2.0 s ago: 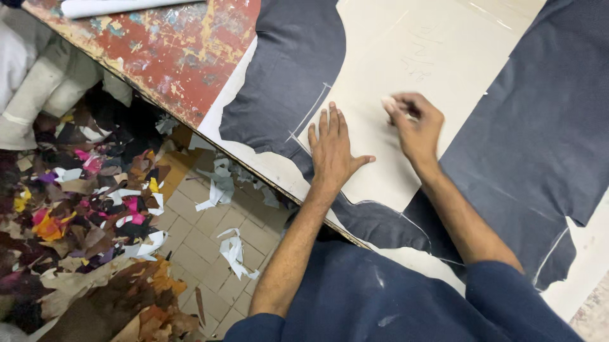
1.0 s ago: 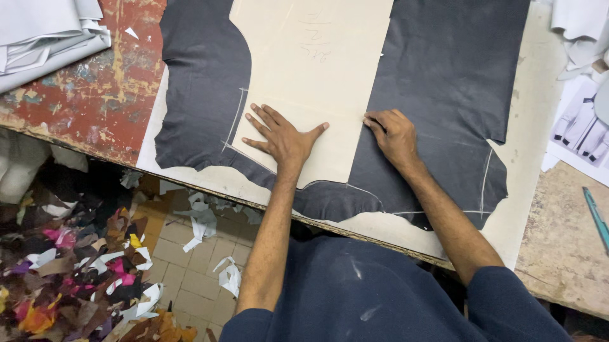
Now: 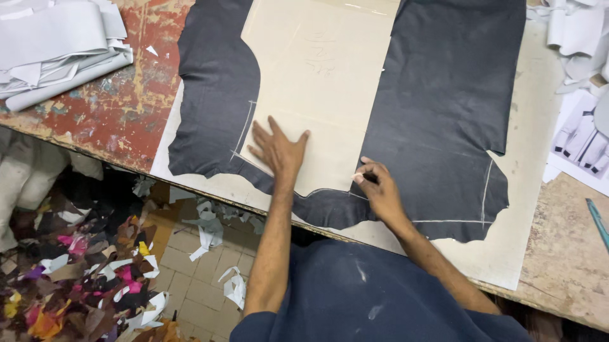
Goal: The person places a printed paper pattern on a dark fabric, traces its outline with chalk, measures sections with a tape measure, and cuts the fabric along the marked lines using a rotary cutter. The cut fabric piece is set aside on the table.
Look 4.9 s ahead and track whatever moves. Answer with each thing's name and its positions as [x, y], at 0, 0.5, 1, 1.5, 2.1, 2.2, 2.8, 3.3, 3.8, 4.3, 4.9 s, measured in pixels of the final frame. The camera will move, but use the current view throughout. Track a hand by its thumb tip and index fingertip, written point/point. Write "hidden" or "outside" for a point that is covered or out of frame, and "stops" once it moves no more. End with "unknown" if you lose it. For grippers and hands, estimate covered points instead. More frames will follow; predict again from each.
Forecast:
beige cardboard pattern: [322, 66] [325, 59] [257, 82] [229, 76] [247, 29] [243, 31] [251, 29] [257, 28] stops
small piece of tailor's chalk: [359, 177] [364, 155] [356, 71] [374, 101] [367, 110] [367, 111] [360, 110] [363, 109] [360, 108] [356, 109] [255, 100]
left hand: [309, 134]/[263, 121] [250, 138]/[255, 134] [148, 166]/[146, 147] [186, 122]/[167, 109] [191, 70]/[178, 59] [191, 71]/[178, 62] [228, 89]/[217, 86] stops
right hand: [357, 175]/[358, 174] [360, 153]/[358, 151] [355, 72]/[354, 70] [374, 100]/[377, 96] [367, 110]/[369, 105] [367, 112]/[369, 107] [361, 111]/[362, 104] [362, 110]/[364, 105] [359, 108]/[362, 104] [357, 108]/[359, 103] [255, 101]/[256, 96]

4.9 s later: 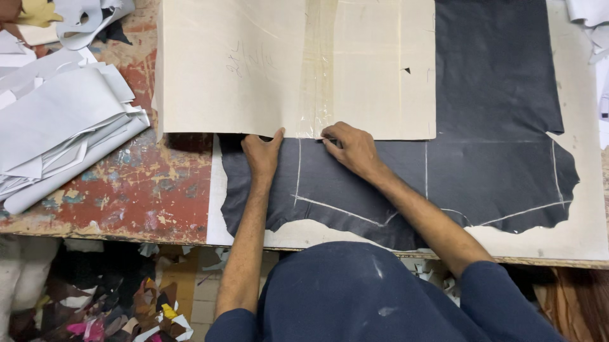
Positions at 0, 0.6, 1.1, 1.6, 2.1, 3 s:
beige cardboard pattern: [293, 57] [296, 57] [294, 56] [298, 53] [331, 53] outside
small piece of tailor's chalk: [324, 140] [313, 137] [381, 136] [474, 138] [468, 210] outside
left hand: [282, 130]/[269, 127] [285, 128]/[272, 127] [287, 127]/[274, 128] [287, 127]/[273, 128] [306, 106]/[293, 92] outside
right hand: [325, 141]/[324, 135] [313, 141]/[315, 136] [382, 142]/[384, 135] [472, 145]/[477, 138] [449, 214]/[448, 208] outside

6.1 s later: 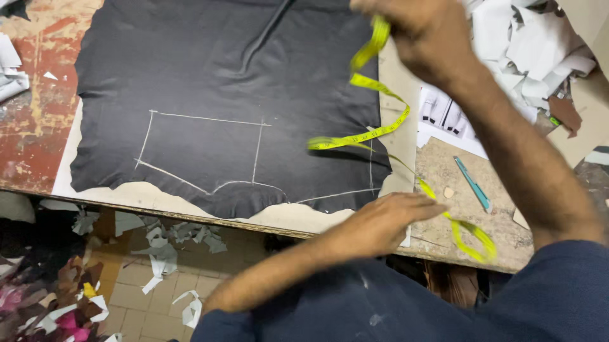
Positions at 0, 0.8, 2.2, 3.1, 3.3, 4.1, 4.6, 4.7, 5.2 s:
yellow tape measure: hidden [363, 169] [406, 132] [341, 154] [324, 171] [294, 155] [314, 162] [294, 171] [357, 172]
left hand: [394, 223]/[421, 197] [253, 183]/[261, 190] [340, 182]/[347, 189] [202, 186]/[205, 189] [180, 164]/[181, 166] [173, 162]/[150, 151] stops

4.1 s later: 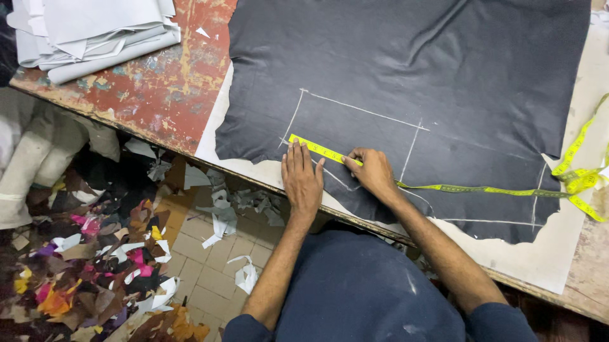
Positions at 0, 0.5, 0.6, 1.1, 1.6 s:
yellow tape measure: [476, 190] [483, 199] [448, 200] [514, 218] [510, 216]
left hand: [322, 159]/[302, 143] [318, 156]/[296, 144] [319, 154]/[294, 143] [317, 155]/[297, 144] [310, 156]/[293, 146]
right hand: [344, 159]/[348, 163] [401, 182]/[403, 180] [450, 201]/[451, 197] [530, 223]/[528, 223] [528, 223]/[528, 224]

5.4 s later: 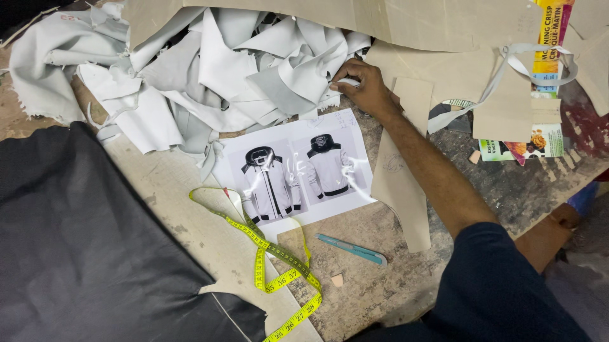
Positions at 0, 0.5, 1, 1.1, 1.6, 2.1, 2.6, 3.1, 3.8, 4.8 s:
yellow tape measure: hidden hidden [289, 321] [277, 320] outside outside [257, 332] [261, 319] stops
right hand: [331, 88]/[334, 82] [331, 92]/[334, 88] [328, 93]/[328, 85] [331, 85]/[332, 79] [291, 267]/[280, 259] outside outside/[269, 337] [265, 339]/[259, 330] [260, 341]/[259, 333] [267, 331]/[265, 322]

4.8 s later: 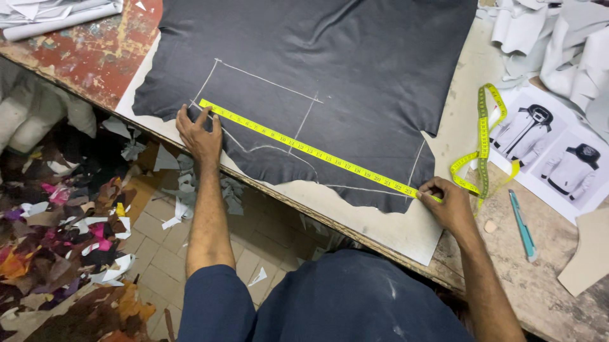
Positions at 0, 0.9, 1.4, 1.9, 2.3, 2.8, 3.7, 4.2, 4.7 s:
yellow tape measure: [407, 191] [525, 147] stops
teal utility knife: [521, 225] [521, 205] [438, 212] [417, 153] [416, 157] [415, 167] [406, 193] [395, 221] [385, 250]
small dark fabric offcut: hidden hidden hidden hidden hidden [419, 151] [419, 151] [433, 142] [421, 130]
left hand: [220, 118]/[212, 108] [229, 114]/[202, 100] [404, 153]/[405, 116] [417, 135]/[413, 103] [420, 133]/[415, 107] [425, 144]/[427, 140] [434, 140]/[436, 136] [431, 123]/[431, 122] [429, 110]/[425, 109]
right hand: [421, 195]/[423, 191] [521, 219]/[531, 205] [444, 208]/[458, 194] [413, 157]/[423, 142] [409, 161]/[420, 145] [408, 168]/[417, 154] [400, 194]/[408, 179] [392, 250]/[400, 221] [380, 252]/[392, 233]

